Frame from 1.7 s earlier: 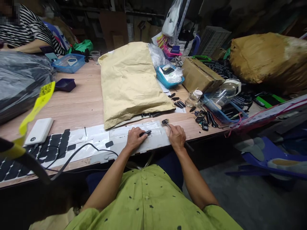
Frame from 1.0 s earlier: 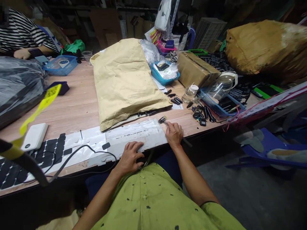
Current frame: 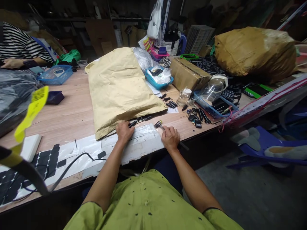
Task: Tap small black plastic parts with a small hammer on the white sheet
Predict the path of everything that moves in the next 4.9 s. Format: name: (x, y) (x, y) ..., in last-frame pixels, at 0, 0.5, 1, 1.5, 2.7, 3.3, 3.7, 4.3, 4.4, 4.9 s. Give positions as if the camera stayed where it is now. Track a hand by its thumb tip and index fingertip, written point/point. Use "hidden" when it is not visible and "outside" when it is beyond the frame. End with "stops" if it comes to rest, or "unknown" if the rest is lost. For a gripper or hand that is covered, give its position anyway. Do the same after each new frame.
small hammer: (162, 128) (162, 127) (162, 129) (153, 139) (165, 127) stops
small black plastic part: (133, 123) (138, 134) (142, 139) (141, 138) (144, 141) hidden hidden hidden hidden hidden
small black plastic part: hidden hidden hidden hidden hidden hidden (138, 119) (141, 138) stops
left hand: (132, 127)/(132, 124) (137, 136)/(137, 134) (141, 141)/(142, 138) (142, 140)/(143, 138) (142, 142)/(143, 143) (140, 138)/(139, 137) (138, 118)/(136, 119) (139, 141)/(139, 138) (139, 141)/(139, 138) (140, 139)/(140, 137)
right hand: (165, 132)/(162, 127) (165, 131)/(162, 126) (165, 133)/(161, 128) (157, 142)/(150, 138) (167, 130)/(164, 125) (167, 130)/(164, 126) (166, 130)/(163, 126) stops

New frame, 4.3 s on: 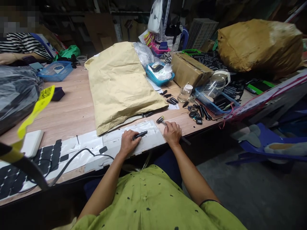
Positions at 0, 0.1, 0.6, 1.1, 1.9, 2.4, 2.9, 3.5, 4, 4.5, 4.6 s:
small hammer: (164, 123) (164, 124) (164, 125) (152, 133) (156, 128) (167, 123) stops
small black plastic part: (141, 134) (141, 134) (143, 133) (143, 133) (144, 133) (143, 135) (140, 156) hidden hidden hidden hidden
small black plastic part: hidden hidden hidden hidden hidden hidden hidden hidden (149, 114) (148, 121) (141, 128)
left hand: (139, 137)/(139, 135) (139, 137)/(139, 135) (140, 136)/(141, 133) (141, 135)/(142, 133) (141, 136)/(142, 134) (141, 137)/(142, 135) (138, 160)/(140, 156) (138, 154)/(142, 153) (150, 116)/(149, 116) (147, 123)/(147, 122) (142, 131)/(142, 128)
right hand: (167, 127)/(164, 123) (167, 127)/(164, 123) (166, 128)/(162, 124) (155, 137)/(149, 133) (159, 131)/(154, 127) (169, 125)/(166, 121) stops

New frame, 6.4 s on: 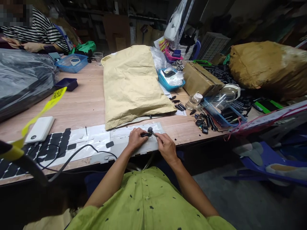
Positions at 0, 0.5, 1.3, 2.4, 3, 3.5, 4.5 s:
small hammer: (154, 135) (171, 126) (170, 125) (168, 126) (168, 125) (159, 134) (159, 132)
small black plastic part: hidden hidden hidden (144, 119) (144, 134) (146, 134) (147, 134)
left hand: (146, 137)/(147, 134) (146, 138)/(147, 135) (136, 165)/(140, 162) (145, 121)/(145, 121) (144, 136)/(145, 133) (145, 135)/(146, 133) (146, 135)/(147, 133)
right hand: (159, 137)/(153, 133) (172, 129)/(169, 124) (171, 129)/(169, 124) (169, 129)/(167, 125) (170, 129)/(168, 124) (162, 137)/(156, 133) (163, 135)/(157, 130)

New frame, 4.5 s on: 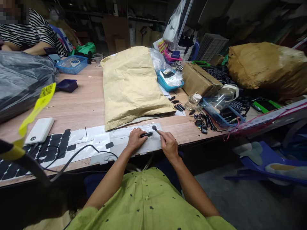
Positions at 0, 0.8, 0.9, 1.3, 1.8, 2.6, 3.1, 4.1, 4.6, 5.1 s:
small hammer: (159, 133) (169, 127) (169, 127) (169, 128) (167, 129) (167, 128) (168, 128) (154, 136) (169, 128) (171, 128)
small black plastic part: (147, 134) (144, 150) (143, 159) hidden hidden hidden hidden hidden hidden hidden
left hand: (146, 136)/(147, 134) (144, 152)/(145, 150) (141, 161)/(142, 157) (144, 159)/(144, 156) (153, 117)/(154, 117) (145, 137)/(146, 135) (145, 137)/(146, 135) (146, 137)/(147, 135) (147, 135)/(148, 135) (144, 132)/(144, 137)
right hand: (163, 135)/(157, 131) (171, 131)/(168, 126) (171, 131)/(168, 126) (171, 131)/(168, 127) (169, 132)/(166, 127) (170, 131)/(167, 127) (170, 132)/(166, 127) (158, 140)/(152, 135) (170, 131)/(165, 127) (173, 131)/(170, 126)

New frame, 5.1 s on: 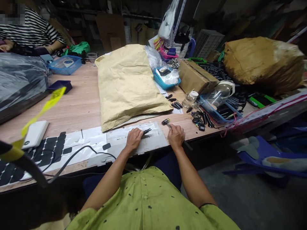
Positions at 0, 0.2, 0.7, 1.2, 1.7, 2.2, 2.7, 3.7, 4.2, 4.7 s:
small hammer: (169, 126) (169, 126) (169, 126) (169, 126) (168, 127) (167, 127) (166, 127) (156, 133) (153, 134) (157, 129)
small black plastic part: hidden hidden hidden hidden hidden hidden (142, 120) (142, 134) stops
left hand: (142, 131)/(142, 137) (142, 132)/(142, 138) (138, 163)/(141, 160) (141, 129)/(144, 128) (140, 108)/(142, 105) (146, 112)/(146, 113) (140, 123)/(141, 121) (142, 136)/(142, 134) stops
right hand: (171, 129)/(168, 125) (170, 129)/(168, 125) (171, 129)/(169, 125) (170, 129)/(168, 125) (169, 130)/(167, 126) (169, 131)/(166, 126) (169, 130)/(166, 125) (160, 135)/(155, 130) (156, 137)/(151, 132) (160, 133)/(155, 128)

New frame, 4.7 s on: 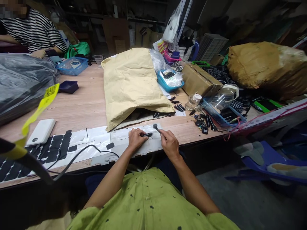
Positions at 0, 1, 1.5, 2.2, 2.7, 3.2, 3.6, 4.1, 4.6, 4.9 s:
small hammer: (160, 131) (172, 128) (171, 128) (171, 128) (158, 135) (154, 137) (166, 129) (171, 129) stops
small black plastic part: (147, 135) (143, 161) hidden hidden hidden hidden hidden hidden hidden hidden
small black plastic part: hidden hidden (140, 117) (144, 136) (146, 136) (146, 135) (147, 136) (148, 136) hidden hidden
left hand: (146, 137)/(146, 136) (140, 164)/(144, 161) (141, 118)/(139, 116) (144, 138)/(144, 136) (145, 138)/(146, 136) (146, 138)/(147, 136) (147, 138)/(147, 136) (146, 135)/(147, 138) (142, 163)/(143, 157) (149, 125)/(148, 123)
right hand: (163, 134)/(158, 130) (173, 131)/(171, 128) (173, 131)/(171, 128) (173, 131)/(171, 127) (161, 138)/(156, 134) (158, 140)/(152, 135) (169, 133)/(164, 129) (173, 132)/(170, 128) stops

